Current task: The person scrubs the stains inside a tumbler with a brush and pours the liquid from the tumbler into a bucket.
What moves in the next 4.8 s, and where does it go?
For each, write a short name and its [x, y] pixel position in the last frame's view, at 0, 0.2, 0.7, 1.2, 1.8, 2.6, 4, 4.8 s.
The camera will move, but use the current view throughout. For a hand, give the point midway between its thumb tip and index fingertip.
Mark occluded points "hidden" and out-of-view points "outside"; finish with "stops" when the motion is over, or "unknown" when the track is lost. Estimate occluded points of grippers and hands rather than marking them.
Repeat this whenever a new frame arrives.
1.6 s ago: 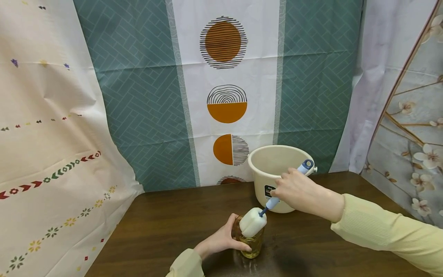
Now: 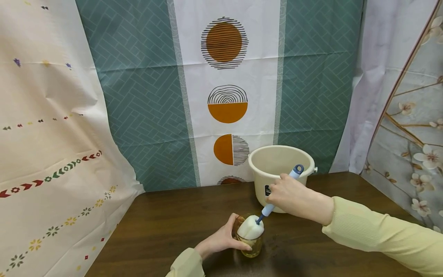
blue-handled sponge brush: [270, 207] [268, 208] [266, 210] [266, 212] [267, 210] [268, 202] [273, 198] [268, 198]

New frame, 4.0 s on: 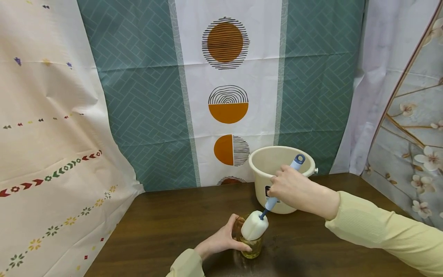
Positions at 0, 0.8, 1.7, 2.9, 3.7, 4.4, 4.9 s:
blue-handled sponge brush: [273, 199] [268, 199] [271, 198] [273, 199] [270, 204] [266, 207] [264, 209]
right hand: [278, 195] [272, 196] [276, 193] [278, 195] [274, 198] [270, 200] [268, 201]

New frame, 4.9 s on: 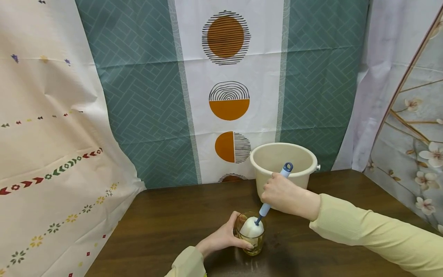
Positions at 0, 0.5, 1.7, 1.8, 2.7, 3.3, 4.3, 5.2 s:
right hand: [269, 198] [268, 200] [270, 199] [269, 198] [269, 195] [269, 196] [263, 196] [262, 192]

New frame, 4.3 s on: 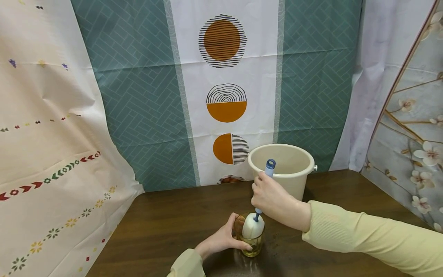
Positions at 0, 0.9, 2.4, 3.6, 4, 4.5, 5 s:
right hand: [261, 197] [259, 193] [265, 194] [272, 196] [274, 196] [273, 199] [272, 199]

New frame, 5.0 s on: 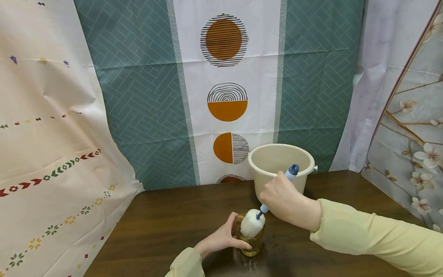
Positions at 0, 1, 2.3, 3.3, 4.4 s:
right hand: [272, 199] [262, 193] [265, 190] [268, 190] [270, 190]

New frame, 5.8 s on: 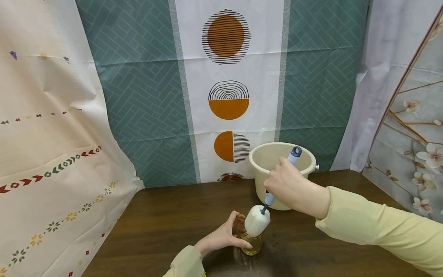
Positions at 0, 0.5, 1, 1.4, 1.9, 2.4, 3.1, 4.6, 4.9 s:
blue-handled sponge brush: [271, 195] [272, 195] [271, 196] [270, 197] [268, 198] [265, 200] [265, 206] stops
right hand: [277, 189] [277, 190] [276, 191] [274, 192] [273, 193] [269, 193] [268, 197] stops

